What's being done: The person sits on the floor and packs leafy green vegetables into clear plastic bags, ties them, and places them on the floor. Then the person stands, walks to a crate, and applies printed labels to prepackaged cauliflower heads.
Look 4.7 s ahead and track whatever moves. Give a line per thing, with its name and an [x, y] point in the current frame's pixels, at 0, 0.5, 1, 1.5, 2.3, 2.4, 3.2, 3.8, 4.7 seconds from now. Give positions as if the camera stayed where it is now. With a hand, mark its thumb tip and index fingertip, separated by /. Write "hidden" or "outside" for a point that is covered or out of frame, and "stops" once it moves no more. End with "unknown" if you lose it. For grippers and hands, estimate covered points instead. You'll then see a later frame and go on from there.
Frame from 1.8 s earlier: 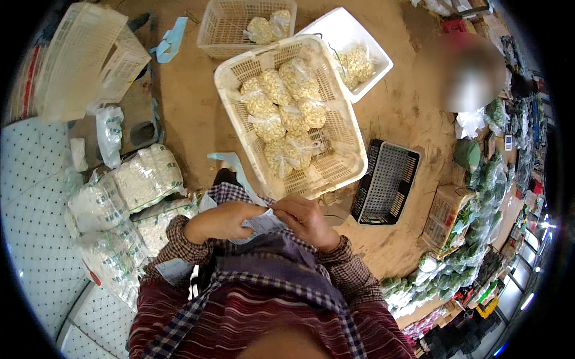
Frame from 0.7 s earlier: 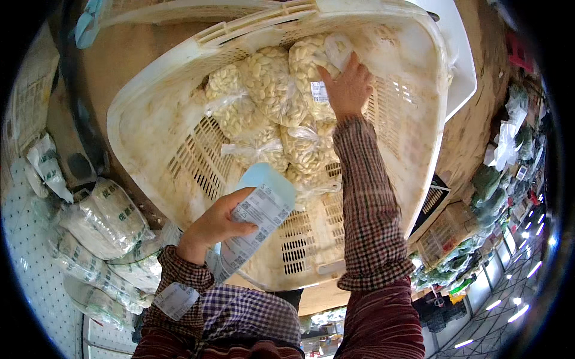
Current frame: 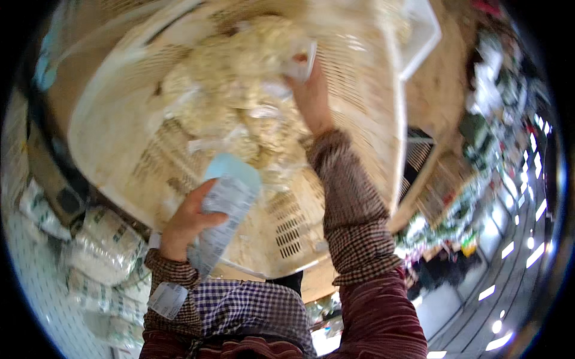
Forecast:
long label strip with blue backing: [225, 205] [244, 214] [216, 226] [207, 195] [202, 190] [206, 191] [234, 221] [224, 217] [237, 207]
large bag of peeled garlic: [265, 49] [408, 216] hidden hidden hidden hidden hidden hidden hidden
bag of peeled garlic: [229, 79] [229, 79] [229, 79] [229, 79] [207, 77] [223, 92] hidden hidden hidden
left hand: [227, 218]/[226, 181] [242, 230]/[245, 211] [238, 236]/[243, 218] [209, 211]/[215, 187] [207, 200]/[208, 184] [209, 203]/[210, 186] [239, 213]/[241, 210] [200, 198]/[217, 214] [196, 216]/[206, 216]
right hand: [286, 75]/[297, 60] [418, 229]/[424, 222] [240, 226]/[240, 211] [219, 65]/[210, 53] [241, 96]/[238, 99] [275, 139]/[274, 134] [277, 219]/[263, 220] [262, 201]/[255, 198] [299, 173]/[291, 172]

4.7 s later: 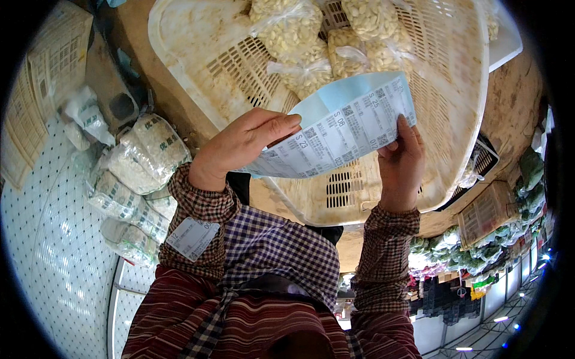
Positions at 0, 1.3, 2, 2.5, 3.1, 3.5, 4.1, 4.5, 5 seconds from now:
long label strip with blue backing: [337, 130] [330, 105] [314, 91] [345, 112] [358, 106] [355, 123] [367, 122] [372, 116] [321, 159]
left hand: [294, 123]/[298, 130] [237, 124]/[248, 125] [278, 150]/[290, 129] [280, 183]/[294, 162] [283, 188]/[298, 166] [286, 198]/[296, 179] [286, 212]/[299, 191] [313, 185]/[329, 148] [275, 267]/[298, 251]
right hand: [405, 120]/[398, 116] [441, 60]/[436, 58] [348, 129]/[321, 130] [410, 95]/[401, 86] [429, 82]/[409, 65] [412, 103]/[406, 88] [435, 87]/[424, 74] [394, 127]/[419, 114] [344, 214]/[339, 213]

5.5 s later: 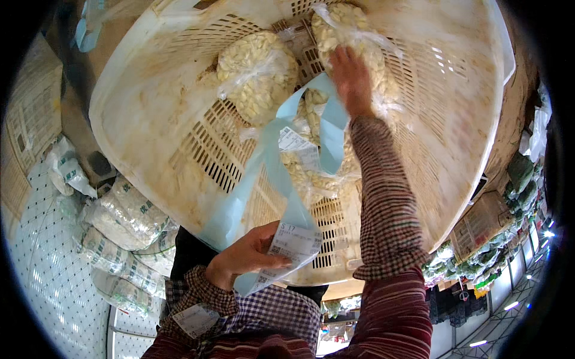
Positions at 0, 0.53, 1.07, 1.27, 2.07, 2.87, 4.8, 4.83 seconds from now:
long label strip with blue backing: [283, 193] [263, 192] [294, 212] [299, 220] [302, 189] [287, 200] [79, 281] [71, 274]
bag of peeled garlic: [344, 36] [331, 35] [432, 265] [446, 249] hidden hidden hidden hidden
bag of peeled garlic: [382, 101] [382, 101] [382, 101] [382, 101] [382, 101] [361, 92] hidden hidden
left hand: [287, 264]/[300, 229] [267, 236]/[270, 190] [297, 257]/[305, 215] [305, 266]/[314, 227] [286, 252]/[294, 230] [287, 249]/[291, 224] [88, 310]/[82, 290] [62, 301]/[54, 284]
right hand: [335, 66]/[334, 51] [326, 43]/[328, 41] [476, 299]/[471, 301] [456, 283]/[455, 280] [385, 178]/[379, 175] [356, 97]/[361, 90] outside outside

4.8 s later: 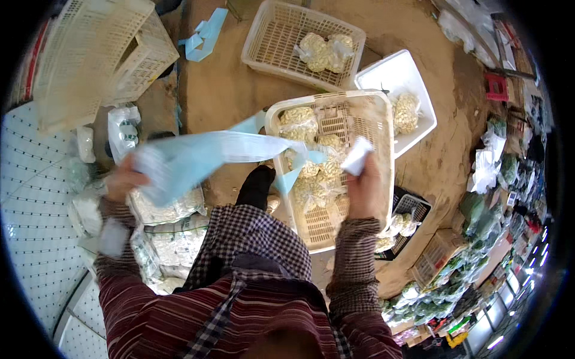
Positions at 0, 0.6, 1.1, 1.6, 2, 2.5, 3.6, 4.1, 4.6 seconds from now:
long label strip with blue backing: [198, 157] [214, 56] [249, 54] [272, 47] [278, 47] [271, 52] [273, 40] [281, 42] [279, 54]
small bag of peeled garlic: [339, 52] [339, 52] [339, 52] [340, 48] [293, 54] [285, 55] stops
white printed label: [357, 155] [342, 103] [323, 64] [312, 44] stops
left hand: [137, 184]/[147, 164] [210, 64]/[212, 49] [246, 54]/[248, 57] [275, 50]/[273, 46] [281, 51]/[283, 48] [278, 57]/[281, 54] [277, 44]/[272, 40] [282, 48]/[283, 45] [281, 61]/[285, 57]
right hand: [367, 156]/[356, 149] [352, 103]/[346, 107] [312, 45]/[312, 38] [343, 52]/[344, 53] [315, 54]/[316, 57] [283, 48]/[283, 46] [295, 44]/[290, 51] [294, 36]/[294, 39] [294, 48]/[292, 50]

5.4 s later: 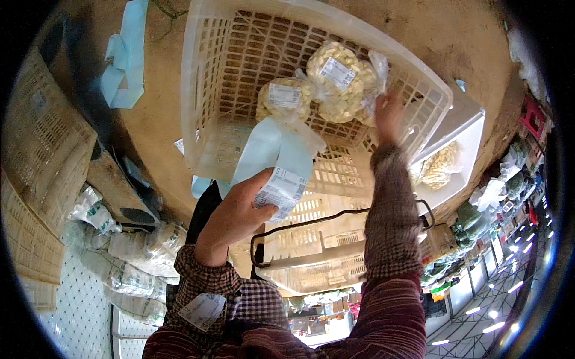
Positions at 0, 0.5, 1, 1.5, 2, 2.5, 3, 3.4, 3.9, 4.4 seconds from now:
long label strip with blue backing: [277, 171] [253, 159] [245, 158] [210, 162] outside outside outside outside outside outside
knotted bag of peeled garlic: [337, 81] [332, 76] [339, 75] [342, 99] [410, 348] [395, 310] hidden hidden hidden hidden
small bag of peeled garlic: [284, 101] [284, 101] [284, 101] [288, 113] outside [383, 313] hidden hidden hidden hidden
small bag of peeled garlic: [371, 97] [371, 107] [370, 98] [361, 137] [364, 355] [385, 313] hidden hidden hidden hidden
white printed label: [337, 73] [336, 75] [347, 77] [343, 105] hidden hidden hidden hidden hidden hidden
left hand: [278, 208]/[282, 171] [258, 188]/[251, 155] [250, 183]/[242, 151] [204, 175]/[184, 143] outside outside outside outside outside outside
right hand: [376, 102]/[389, 93] [328, 112]/[330, 94] [339, 108]/[338, 99] [312, 136]/[310, 131] [371, 357]/[367, 354] [398, 315]/[400, 312] outside outside outside/[390, 357] [367, 357]/[359, 356]

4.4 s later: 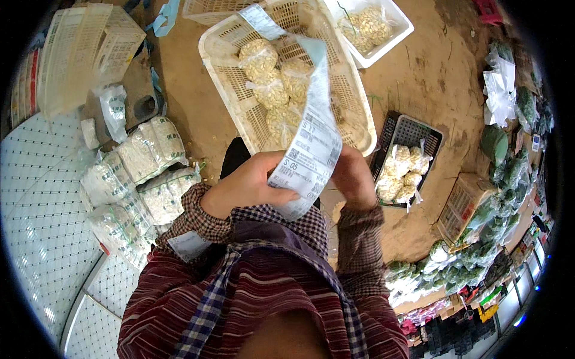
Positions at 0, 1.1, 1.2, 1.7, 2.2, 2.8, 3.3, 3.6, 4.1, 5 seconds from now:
long label strip with blue backing: [310, 148] [312, 128] [312, 128] [300, 127] [299, 125] [294, 126] [297, 122] [271, 116] [260, 114] [273, 112]
left hand: [296, 199]/[306, 170] [265, 207]/[282, 180] [266, 203]/[283, 176] [265, 191]/[283, 159] [263, 196]/[281, 159] [257, 199]/[276, 163] [255, 159]/[270, 151] [258, 149]/[264, 151] [255, 161]/[250, 162] [246, 144]/[252, 145]
right hand: [353, 141]/[325, 134] [375, 69]/[360, 61] [376, 72]/[356, 63] [350, 93]/[334, 83] [352, 84]/[336, 75] [350, 83]/[334, 72] [341, 87]/[326, 82] [291, 134]/[298, 126] [269, 159]/[266, 150] [311, 92]/[311, 85]

